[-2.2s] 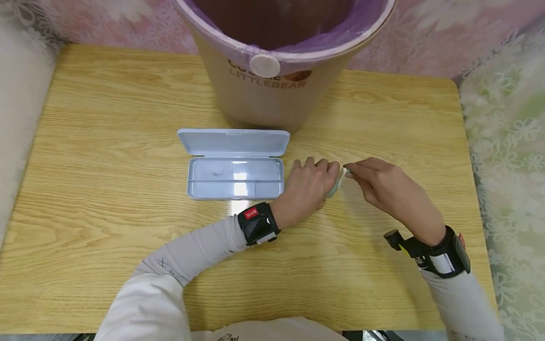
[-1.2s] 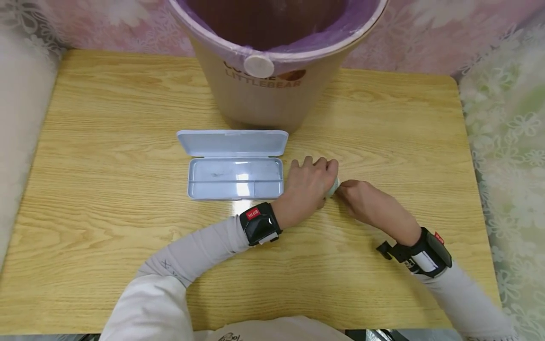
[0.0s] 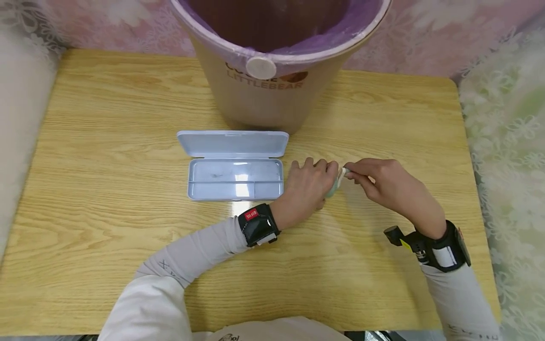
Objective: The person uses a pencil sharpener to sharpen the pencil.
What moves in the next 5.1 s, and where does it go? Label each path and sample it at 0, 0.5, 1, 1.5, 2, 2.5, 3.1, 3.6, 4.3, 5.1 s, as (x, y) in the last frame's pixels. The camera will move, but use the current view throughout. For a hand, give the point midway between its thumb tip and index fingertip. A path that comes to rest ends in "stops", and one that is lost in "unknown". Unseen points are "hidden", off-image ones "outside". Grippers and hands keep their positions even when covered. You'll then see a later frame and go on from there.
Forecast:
right hand: (349, 175) (345, 169) (342, 194) (346, 206) (353, 189) (342, 173) (340, 201) (346, 206) (350, 172) (340, 188)

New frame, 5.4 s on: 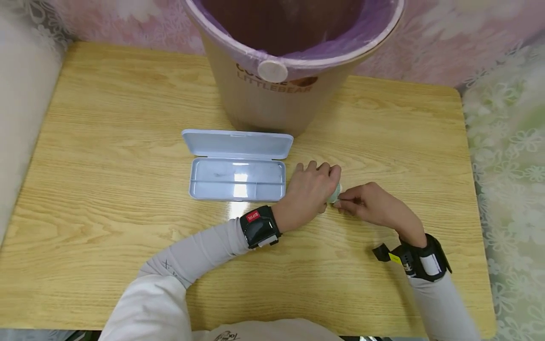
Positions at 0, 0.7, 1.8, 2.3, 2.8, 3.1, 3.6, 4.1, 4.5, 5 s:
right hand: (341, 207) (355, 196) (342, 191) (347, 215) (356, 188) (352, 175) (341, 185) (344, 208) (354, 196) (350, 172)

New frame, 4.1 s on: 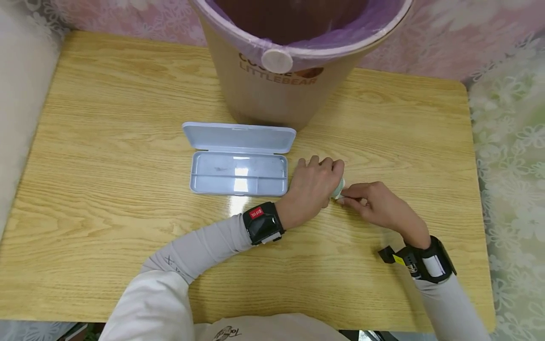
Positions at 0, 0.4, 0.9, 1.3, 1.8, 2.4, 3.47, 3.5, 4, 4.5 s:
right hand: (346, 204) (357, 192) (354, 167) (346, 177) (345, 203) (359, 186) (346, 194) (346, 195) (343, 188) (344, 186)

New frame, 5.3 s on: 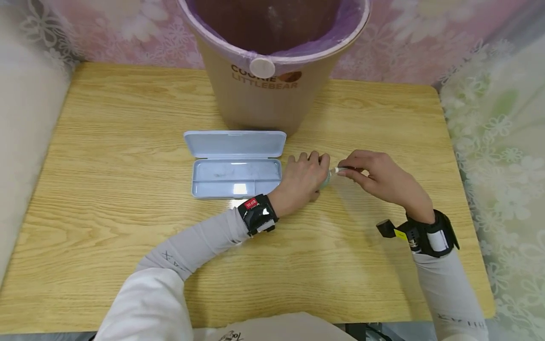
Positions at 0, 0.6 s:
right hand: (343, 173) (338, 161)

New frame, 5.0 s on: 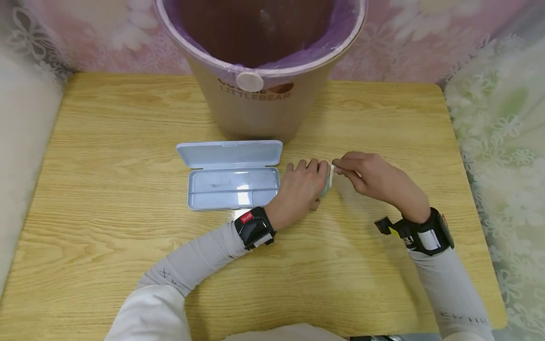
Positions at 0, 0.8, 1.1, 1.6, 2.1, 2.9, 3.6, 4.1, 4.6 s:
right hand: (338, 170) (339, 193) (334, 199) (339, 204) (340, 177) (332, 185) (340, 203) (343, 177) (338, 167)

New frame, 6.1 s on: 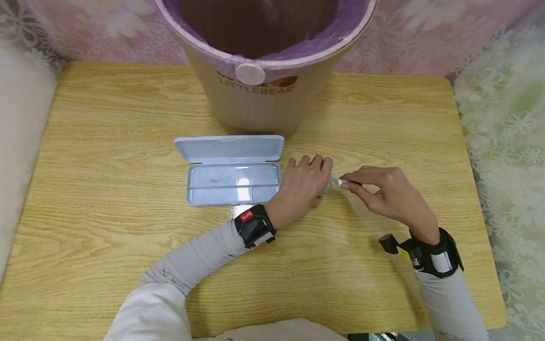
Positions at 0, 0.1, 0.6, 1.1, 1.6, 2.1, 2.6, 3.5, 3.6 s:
short red pencil: hidden hidden hidden hidden hidden hidden (288, 183) (244, 170) (239, 170)
left hand: (324, 180) (325, 181) (326, 181) (324, 181) (337, 184) (301, 162) (290, 187) (240, 174) (230, 176)
right hand: (347, 184) (347, 181) (340, 164) (335, 189) (336, 188) (315, 177) (295, 186) (290, 186) (287, 187)

